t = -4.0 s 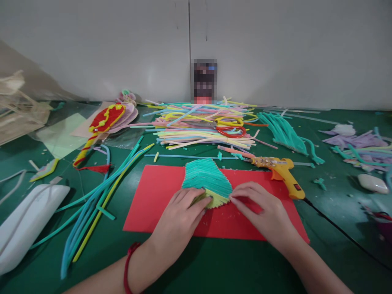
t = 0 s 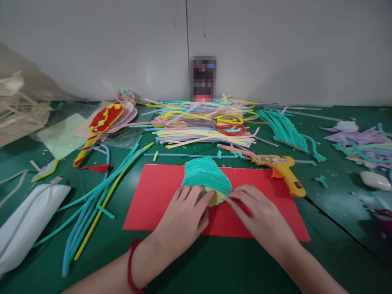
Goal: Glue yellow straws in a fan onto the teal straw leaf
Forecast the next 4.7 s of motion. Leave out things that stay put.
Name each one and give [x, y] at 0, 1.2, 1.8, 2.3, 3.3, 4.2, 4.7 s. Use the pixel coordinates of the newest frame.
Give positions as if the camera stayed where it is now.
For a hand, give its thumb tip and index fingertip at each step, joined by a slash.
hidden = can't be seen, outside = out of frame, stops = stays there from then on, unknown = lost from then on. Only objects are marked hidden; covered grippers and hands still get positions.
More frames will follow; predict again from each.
left hand: [202, 208]/[214, 194] [204, 209]/[208, 190] [210, 214]/[208, 186] [211, 216]/[205, 184] [221, 230]/[221, 198] [167, 172]/[177, 164] [175, 174]/[182, 167]
right hand: [231, 199]/[227, 201] [225, 202]/[213, 191] [225, 202]/[212, 193] [225, 203]/[213, 193] [235, 197]/[223, 190] [275, 172]/[275, 161] [285, 171]/[291, 154]

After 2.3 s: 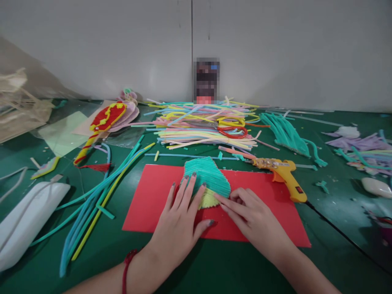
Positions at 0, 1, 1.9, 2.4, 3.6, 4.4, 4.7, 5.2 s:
long pale yellow straw: hidden hidden hidden hidden hidden outside [253, 170] [260, 185]
yellow hot glue gun: [284, 171] [284, 171] [285, 177] [285, 173] [303, 171] stops
left hand: [212, 218]/[206, 186] [221, 233]/[223, 201] [169, 173]/[179, 165] [176, 175]/[183, 169] [178, 178]/[185, 170] [177, 178]/[186, 170] [178, 178]/[186, 170] [184, 181]/[186, 165]
right hand: [226, 206]/[215, 195] [237, 200]/[225, 193] [277, 176]/[277, 165] [287, 175]/[293, 158] [234, 107]/[231, 107] [282, 92]/[265, 93] [222, 181]/[215, 178] [217, 184]/[215, 186]

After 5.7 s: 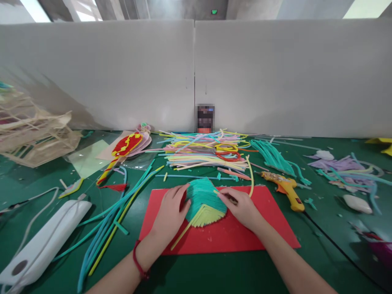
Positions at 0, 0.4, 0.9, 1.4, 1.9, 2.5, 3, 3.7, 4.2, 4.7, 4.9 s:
teal straw leaf with yellow fan: [205, 201] [209, 205] [221, 190] [225, 187] [199, 201] [211, 212] [210, 216] stops
long pale yellow straw: [250, 194] [256, 193] [252, 188] [249, 189] [253, 187] [263, 200] [262, 199] [254, 204] [248, 210] [235, 205] [236, 204]
left hand: [188, 199]/[191, 186] [191, 200]/[193, 183] [177, 183]/[196, 184] [197, 210]/[204, 191] [191, 203]/[194, 192] [196, 201]/[198, 185] [195, 202]/[198, 185] [209, 223]/[210, 209] [206, 217]/[205, 220] [195, 200]/[197, 204] [194, 200]/[197, 204]
right hand: [219, 196]/[217, 198] [227, 192]/[225, 193] [235, 191]/[241, 200] [221, 204]/[222, 202] [232, 195]/[227, 197] [224, 196]/[235, 203] [226, 195]/[238, 212] [223, 200]/[224, 199] [215, 210]/[213, 207] [221, 205]/[216, 206] [222, 206]/[215, 204]

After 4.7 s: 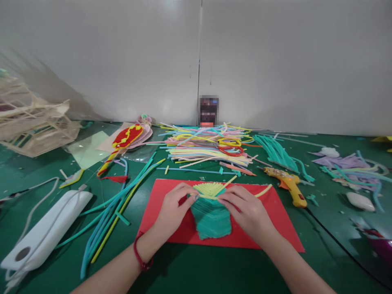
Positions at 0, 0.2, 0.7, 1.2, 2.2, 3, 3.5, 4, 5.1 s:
long pale yellow straw: [238, 199] [238, 198] [236, 204] [250, 210] [252, 216] [252, 217] [251, 213] [252, 212] [227, 188]
left hand: [196, 193]/[199, 198] [196, 193]/[199, 198] [201, 200]/[203, 205] [210, 218]/[219, 202] [219, 244]/[216, 201] [220, 241]/[211, 199] [220, 238]/[209, 198] [219, 236]/[209, 198] [216, 235]/[209, 199]
right hand: [223, 199]/[218, 200] [224, 200]/[217, 198] [218, 209]/[215, 208] [223, 205]/[220, 211] [221, 201]/[220, 206] [219, 200]/[218, 206] [218, 200]/[217, 203] [217, 198]/[214, 199] [230, 197]/[223, 193]

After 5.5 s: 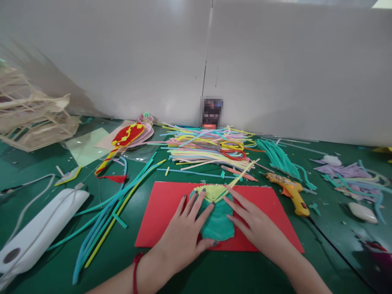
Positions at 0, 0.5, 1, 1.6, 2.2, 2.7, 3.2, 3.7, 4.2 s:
long pale yellow straw: [230, 188] [231, 186] [231, 186] [231, 187] [232, 191] [232, 193] [231, 201] [230, 201] [232, 205]
left hand: [214, 241]/[215, 206] [216, 242]/[214, 205] [217, 241]/[212, 203] [214, 232]/[211, 202] [193, 200]/[190, 190] [193, 204]/[193, 196] stops
right hand: [231, 215]/[221, 198] [224, 224]/[220, 194] [222, 223]/[218, 193] [226, 215]/[220, 195] [234, 199]/[234, 191] [232, 203]/[237, 198] [231, 207]/[238, 204] [225, 210]/[221, 209] [225, 207]/[220, 211]

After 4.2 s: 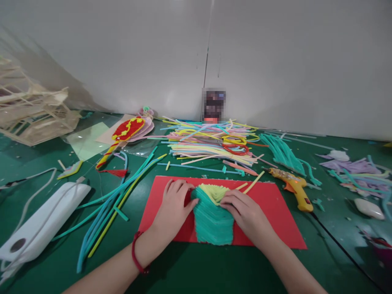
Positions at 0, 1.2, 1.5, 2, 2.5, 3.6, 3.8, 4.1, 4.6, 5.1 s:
long pale yellow straw: [233, 200] [240, 198] [240, 199] [240, 198] [241, 200] [236, 195] [237, 194] [234, 191] [239, 196] [237, 194]
left hand: [193, 198]/[194, 191] [209, 214]/[208, 194] [212, 223]/[211, 200] [213, 223]/[209, 200] [212, 222]/[207, 199] [212, 227]/[215, 203] [211, 226]/[215, 203] [211, 227]/[215, 204] [212, 225]/[210, 200] [213, 225]/[211, 200]
right hand: [226, 201]/[220, 206] [230, 206]/[218, 204] [230, 206]/[218, 204] [230, 206]/[219, 203] [230, 206]/[220, 203] [241, 205]/[228, 202] [245, 205]/[230, 197] [244, 207]/[228, 198] [222, 200]/[220, 203] [220, 201]/[219, 204]

